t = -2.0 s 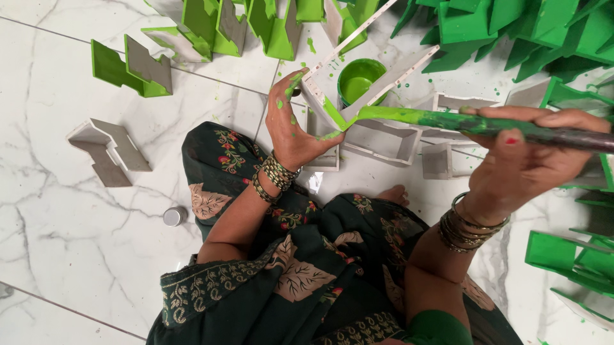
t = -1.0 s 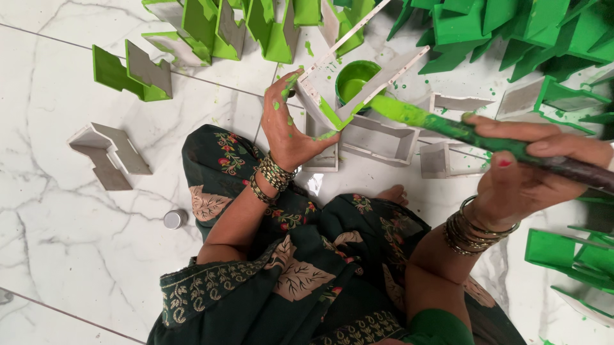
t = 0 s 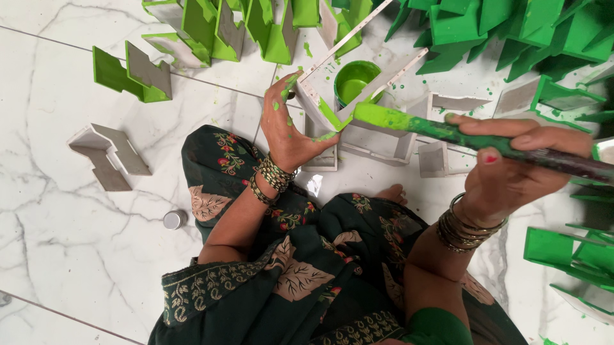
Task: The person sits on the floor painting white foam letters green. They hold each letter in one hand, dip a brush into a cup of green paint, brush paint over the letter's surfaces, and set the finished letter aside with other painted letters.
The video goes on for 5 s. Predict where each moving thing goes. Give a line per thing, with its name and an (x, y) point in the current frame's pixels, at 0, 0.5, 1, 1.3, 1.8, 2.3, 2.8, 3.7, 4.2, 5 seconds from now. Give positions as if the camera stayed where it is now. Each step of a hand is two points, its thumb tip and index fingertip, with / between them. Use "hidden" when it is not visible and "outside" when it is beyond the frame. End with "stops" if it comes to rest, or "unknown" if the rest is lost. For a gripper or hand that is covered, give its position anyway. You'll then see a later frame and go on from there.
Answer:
U-shaped white foam letter with green edges: (325, 108) (325, 107) (323, 104) (326, 104) (326, 104) (324, 107) (322, 108) (317, 112) stops
long paint-stained paintbrush: (494, 144) (493, 140) (495, 144) (493, 156) (495, 160) (521, 109) (513, 105) (521, 110) (535, 110) (533, 104)
left hand: (339, 126)/(296, 77) (339, 125)/(296, 76) (339, 122)/(296, 75) (339, 123)/(299, 76) (336, 123)/(296, 75) (334, 127)/(298, 76) (333, 128)/(295, 80) (331, 128)/(294, 80) (330, 134)/(293, 83) (332, 133)/(297, 80)
right hand: (485, 136)/(528, 135) (478, 134)/(522, 135) (477, 137)/(520, 136) (461, 143)/(488, 140) (467, 143)/(495, 136) (543, 111)/(578, 106) (521, 100)/(555, 104) (542, 113)/(577, 110) (567, 118)/(595, 109) (565, 115)/(586, 108)

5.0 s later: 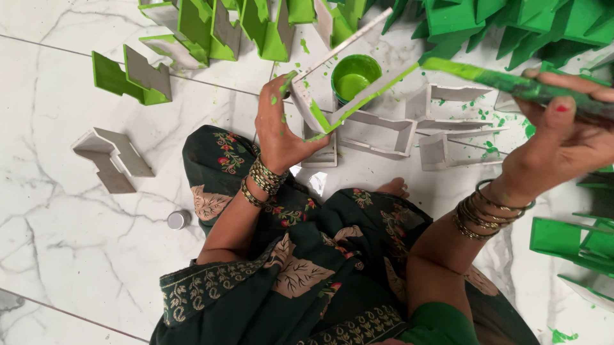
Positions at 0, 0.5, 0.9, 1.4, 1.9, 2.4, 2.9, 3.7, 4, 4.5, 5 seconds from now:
U-shaped white foam letter with green edges: (315, 109) (339, 123) (344, 133) (346, 136) (346, 136) (344, 134) (339, 133) (342, 134) (337, 129) (331, 118) (328, 128)
long paint-stained paintbrush: (532, 91) (484, 134) (487, 119) (491, 129) (490, 144) (494, 146) (500, 138) (488, 134) (504, 120) (510, 107) (486, 108)
left hand: (330, 128)/(293, 76) (339, 153)/(334, 90) (342, 161)/(341, 97) (342, 167)/(339, 99) (344, 167)/(339, 96) (343, 165)/(336, 94) (340, 163)/(331, 94) (340, 165)/(329, 98) (337, 162)/(326, 93) (341, 150)/(320, 85) (343, 149)/(314, 95)
right hand: (565, 100)/(587, 92) (499, 133)/(527, 120) (494, 121)/(526, 113) (491, 128)/(531, 123) (493, 144)/(533, 137) (494, 140)/(521, 141) (497, 134)/(535, 133) (497, 129)/(530, 131) (533, 126)/(556, 114) (570, 121)/(568, 102) (516, 113)/(549, 105)

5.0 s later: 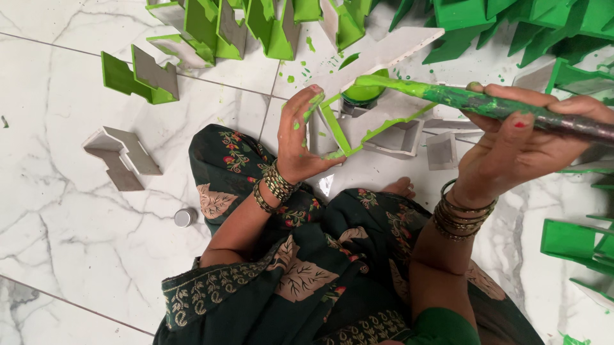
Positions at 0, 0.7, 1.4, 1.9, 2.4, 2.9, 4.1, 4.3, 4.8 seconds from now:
U-shaped white foam letter with green edges: (332, 127) (333, 127) (331, 128) (332, 127) (332, 126) (328, 123) (321, 114) (326, 122) (322, 124)
long paint-stained paintbrush: (494, 107) (486, 136) (483, 147) (479, 157) (493, 150) (487, 156) (500, 129) (490, 114) (508, 114)
left hand: (348, 149)/(318, 95) (349, 146)/(319, 97) (347, 144)/(316, 96) (346, 143)/(316, 95) (345, 142)/(315, 95) (339, 140)/(309, 95) (335, 138)/(301, 85) (339, 145)/(306, 91) (335, 147)/(302, 93)
right hand: (525, 113)/(561, 105) (492, 146)/(539, 137) (480, 152)/(529, 149) (470, 160)/(515, 154) (470, 143)/(515, 143) (458, 144)/(498, 145) (514, 124)/(554, 126) (520, 118)/(547, 109) (524, 125)/(567, 120)

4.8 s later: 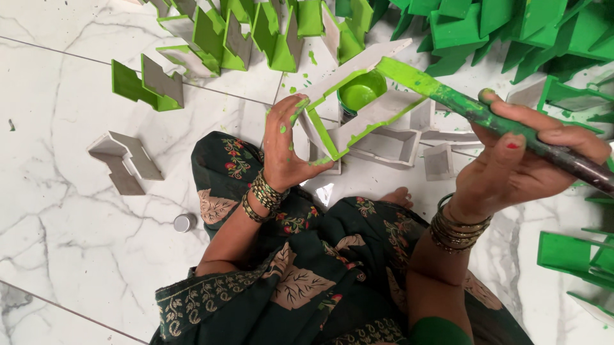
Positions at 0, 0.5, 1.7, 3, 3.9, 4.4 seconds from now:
U-shaped white foam letter with green edges: (322, 132) (322, 137) (267, 111) (289, 121) (318, 135) (319, 138)
long paint-stained paintbrush: (499, 124) (509, 125) (382, 87) (465, 83) (468, 105) (479, 103)
left hand: (334, 155)/(304, 101) (334, 156)/(305, 107) (285, 129)/(245, 92) (303, 143)/(267, 96) (331, 155)/(297, 109) (333, 158)/(298, 112)
right hand: (513, 134)/(554, 131) (536, 132)/(567, 134) (373, 92)/(379, 82) (445, 82)/(460, 78) (480, 114)/(522, 106) (488, 108)/(531, 107)

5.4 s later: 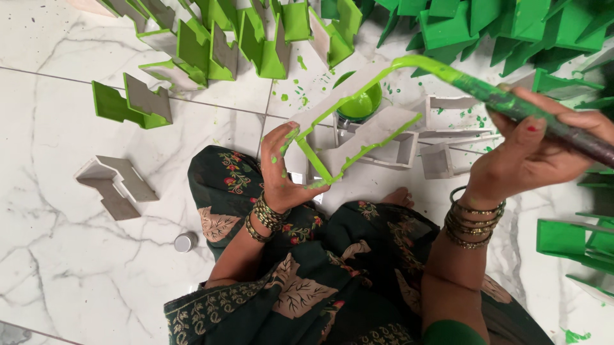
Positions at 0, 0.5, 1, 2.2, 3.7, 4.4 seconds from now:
U-shaped white foam letter with green edges: (316, 157) (323, 154) (330, 148) (333, 143) (321, 131) (315, 126)
long paint-stained paintbrush: (513, 105) (518, 116) (482, 170) (476, 170) (497, 157) (524, 146)
left hand: (330, 179)/(295, 130) (335, 173)/(303, 125) (341, 171)/(310, 121) (346, 164)/(316, 113) (339, 154)/(285, 100) (337, 146)/(271, 96)
right hand: (539, 116)/(575, 111) (541, 123)/(575, 123) (463, 173)/(503, 168) (474, 179)/(505, 164) (543, 170)/(555, 156) (536, 144)/(570, 152)

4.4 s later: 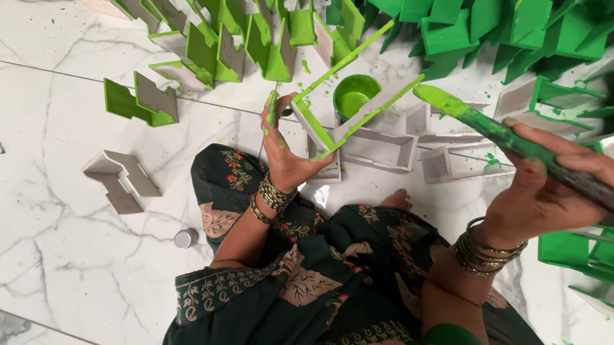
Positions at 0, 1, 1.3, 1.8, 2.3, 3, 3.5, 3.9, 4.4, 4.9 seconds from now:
U-shaped white foam letter with green edges: (315, 125) (293, 113) (304, 115) (298, 113) (296, 106) (295, 90) (302, 92) (316, 97) (315, 98) (322, 103)
long paint-stained paintbrush: (518, 146) (507, 116) (393, 77) (215, 128) (286, 112) (486, 51) (491, 140) (481, 172) (484, 184) (486, 181)
left hand: (336, 146)/(273, 94) (314, 134)/(257, 87) (323, 140)/(271, 90) (280, 119)/(269, 95) (321, 137)/(270, 90) (321, 115)/(254, 71) (329, 119)/(262, 73) (342, 126)/(274, 72) (341, 126)/(270, 73) (346, 129)/(278, 75)
right hand: (529, 144)/(564, 153) (465, 97)/(488, 96) (403, 110)/(418, 91) (283, 148)/(279, 95) (348, 156)/(343, 76) (471, 54)/(479, 38) (501, 146)/(538, 140) (453, 167)/(506, 167) (454, 180)/(511, 179) (456, 176)/(507, 176)

